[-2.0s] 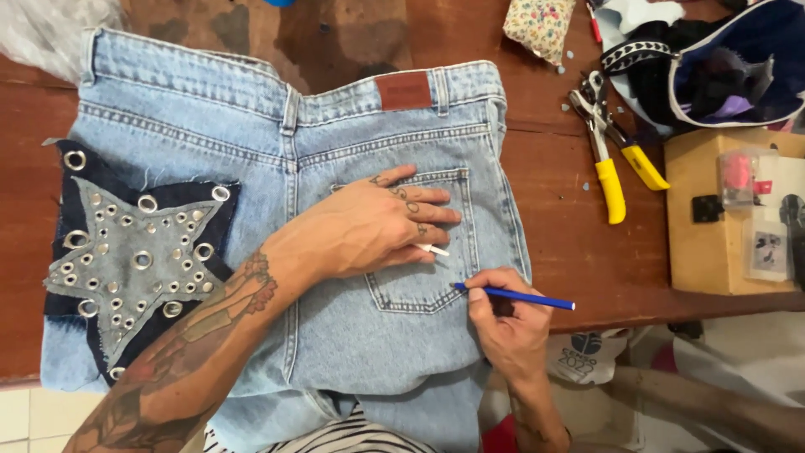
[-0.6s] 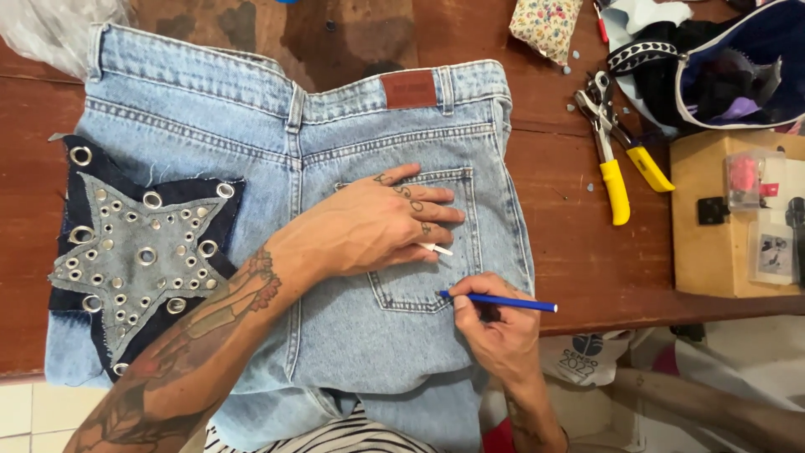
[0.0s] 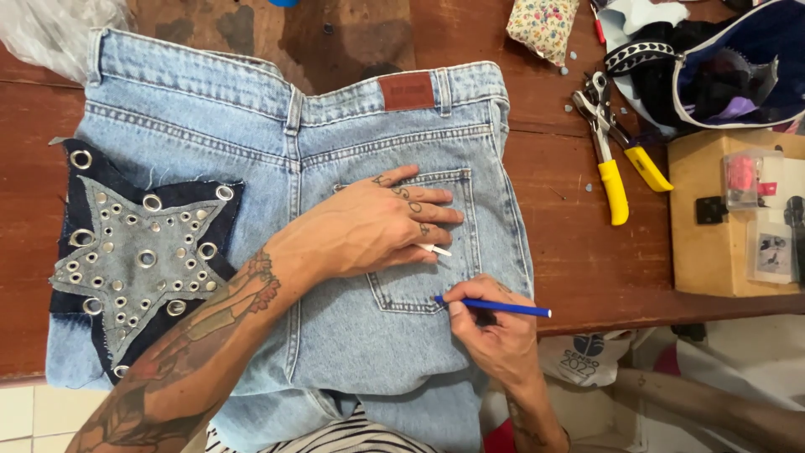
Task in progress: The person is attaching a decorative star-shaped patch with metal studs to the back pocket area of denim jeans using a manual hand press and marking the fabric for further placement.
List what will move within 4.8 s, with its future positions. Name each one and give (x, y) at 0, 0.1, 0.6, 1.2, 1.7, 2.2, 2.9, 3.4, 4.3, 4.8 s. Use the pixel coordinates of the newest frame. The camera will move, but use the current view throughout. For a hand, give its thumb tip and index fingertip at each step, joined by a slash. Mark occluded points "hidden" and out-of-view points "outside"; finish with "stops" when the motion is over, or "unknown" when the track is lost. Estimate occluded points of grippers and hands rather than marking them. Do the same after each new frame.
blue pen: (493, 306) (495, 302) (510, 297) (508, 294) (508, 295) (519, 297) (494, 301) (493, 297) (527, 285) (546, 270)
white pen cap: (436, 249) (437, 249) (435, 250) (436, 250) (435, 249) (435, 251) (437, 249) (437, 249) (423, 198) (422, 200)
left hand: (432, 258)/(440, 249) (433, 258)/(441, 250) (432, 259)/(439, 248) (431, 259)/(439, 248) (432, 258)/(438, 247) (432, 259)/(440, 246) (433, 257)/(440, 248) (433, 257)/(440, 249) (421, 204)/(427, 187) (421, 207)/(427, 190)
right hand: (453, 301)/(447, 300) (456, 298)/(449, 298) (473, 289)/(465, 290) (473, 287)/(465, 289) (474, 288)/(465, 289) (478, 288)/(472, 290) (454, 298)/(447, 296) (455, 296)/(448, 296) (494, 279)/(489, 279) (506, 261)/(504, 261)

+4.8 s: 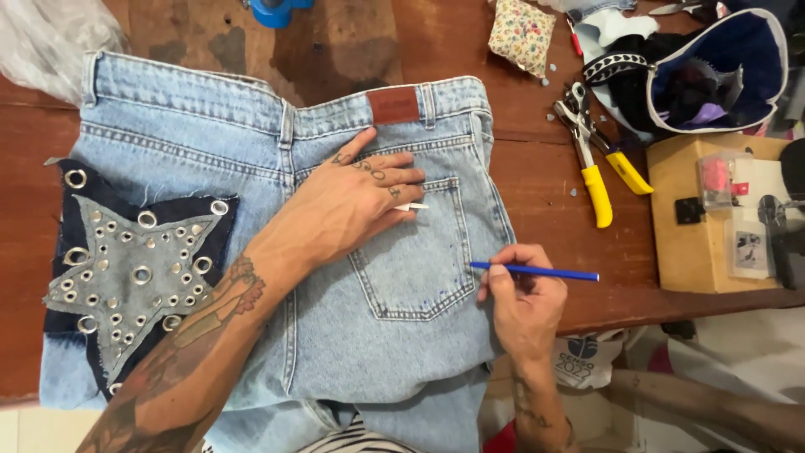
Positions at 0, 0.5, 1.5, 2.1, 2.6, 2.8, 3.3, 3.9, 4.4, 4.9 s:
blue pen: (535, 271) (516, 262) (519, 241) (508, 238) (509, 238) (510, 236) (534, 228) (504, 223) (516, 221) (705, 362)
white pen cap: (413, 206) (415, 204) (413, 204) (427, 246) (428, 245) (426, 246) (421, 232) (422, 236) (423, 235) (413, 199)
left hand: (411, 213)/(417, 197) (414, 213)/(418, 195) (413, 211)/(417, 194) (426, 257)/(432, 243) (424, 254)/(435, 241) (426, 255)/(433, 242) (420, 242)/(437, 219) (421, 247)/(433, 227) (423, 246)/(436, 227) (412, 214)/(455, 171)
right hand: (496, 264)/(494, 264) (483, 261)/(480, 262) (485, 235)/(483, 236) (477, 231)/(475, 230) (479, 231)/(476, 230) (479, 230)/(476, 227) (499, 213)/(498, 209) (477, 213)/(473, 215) (483, 211)/(481, 207) (710, 361)/(703, 339)

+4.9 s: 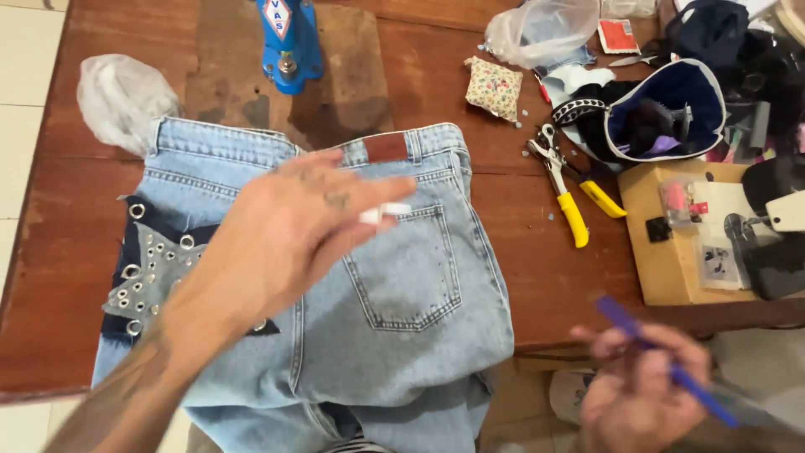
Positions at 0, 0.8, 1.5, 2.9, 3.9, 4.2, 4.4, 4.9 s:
light blue jeans with star patch: (308, 271) (308, 271) (308, 271) (334, 315) (349, 317) (362, 305) (361, 309) (350, 308)
blue pen: (667, 361) outside (569, 254) (593, 307) stops
white pen cap: (385, 213) (390, 445) hidden (577, 305) stops
yellow-handled hole punch pliers: (571, 182) (571, 182) (571, 182) (571, 182) (571, 182) (568, 185) (569, 187) (596, 166)
left hand: (379, 221)/(411, 189) outside (361, 208)/(346, 135) (414, 359)/(446, 274) (400, 316)/(382, 285) (401, 318)/(375, 295) (408, 328)/(384, 298) (382, 302)/(369, 269)
right hand: (655, 350)/(652, 334) outside (549, 257)/(572, 276) (439, 303)/(403, 267) (426, 269)/(412, 199) (577, 212)/(600, 193) (565, 206)/(599, 185) (576, 198)/(606, 197)

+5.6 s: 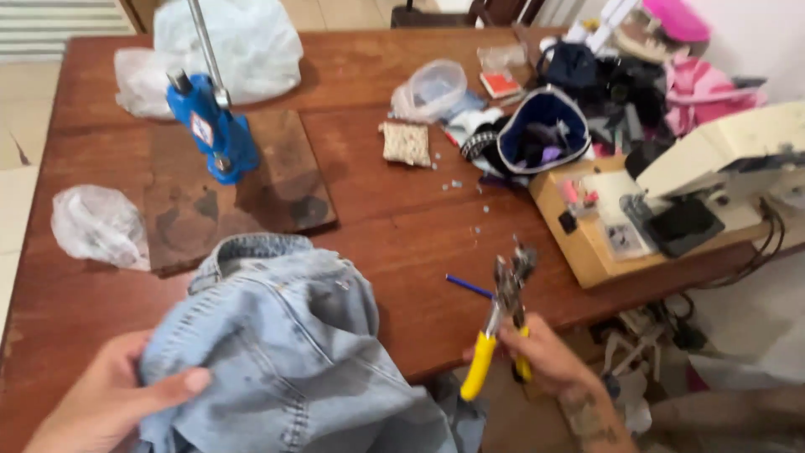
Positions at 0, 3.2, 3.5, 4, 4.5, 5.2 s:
light blue jeans with star patch: (283, 359) (222, 366) (215, 392) (299, 431) (348, 281) (327, 272)
yellow-handled hole punch pliers: (506, 315) (474, 229) stops
clear open plastic bag: (429, 92) (410, 90) stops
left hand: (207, 380)/(210, 365) (172, 406)/(165, 414) (142, 397)/(164, 376) outside/(131, 370) (265, 403)/(293, 343) (187, 362)/(237, 326)
right hand: (498, 332)/(494, 347) (401, 145)/(413, 144) (389, 382)/(390, 341) (547, 418)/(514, 352) unknown

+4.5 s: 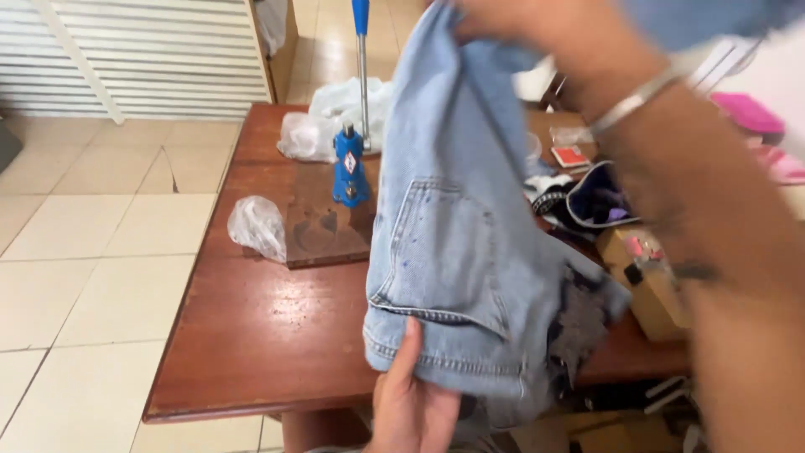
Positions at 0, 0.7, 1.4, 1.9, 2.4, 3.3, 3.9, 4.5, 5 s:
light blue jeans with star patch: (472, 258) (441, 266) (427, 303) (428, 303) (434, 284) stops
yellow-handled hole punch pliers: (557, 266) (557, 266) (557, 266) (558, 249) (560, 301) (406, 404) (416, 418) (299, 380) (368, 409)
left hand: (413, 321)/(426, 296) (335, 309)/(362, 299) (333, 372)/(322, 372) (335, 412)/(320, 405) (319, 372)/(331, 352) (399, 360)/(413, 345) (405, 357)/(416, 356) (298, 369)/(309, 374) (355, 401)/(362, 377)

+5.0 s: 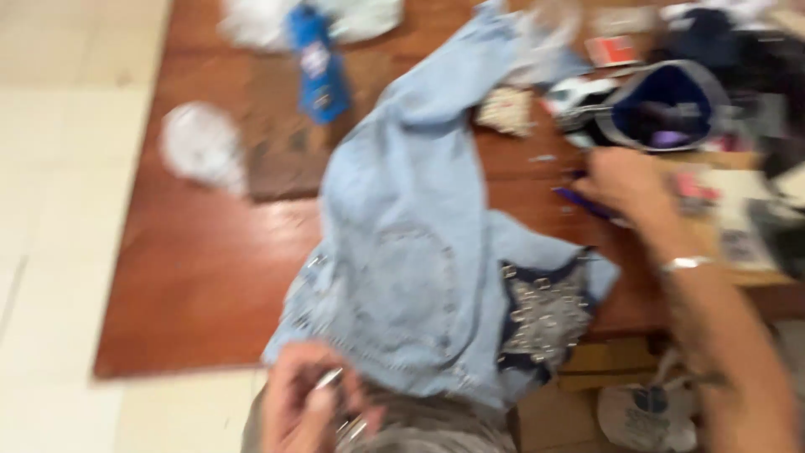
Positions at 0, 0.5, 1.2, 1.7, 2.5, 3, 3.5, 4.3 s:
yellow-handled hole punch pliers: (340, 409) (371, 403) (367, 396) (371, 394) (370, 394) (370, 393) (370, 394) (360, 395)
small blue-handled pliers: (613, 175) (633, 190) (444, 364) (436, 369) (433, 370) (434, 368) (433, 368) (431, 353)
left hand: (326, 395)/(333, 367) (355, 347)/(367, 340) (366, 331)/(374, 332) (367, 327)/(373, 328) (366, 324)/(372, 329) (364, 323)/(370, 328) (365, 322)/(372, 329) (359, 319)/(365, 325)
right hand: (572, 183)/(600, 178) (613, 196)/(630, 185) (457, 364)/(445, 369) (442, 370)/(432, 379) (440, 372)/(434, 378) (441, 372)/(434, 380) (440, 372)/(434, 379) (449, 358)/(435, 362)

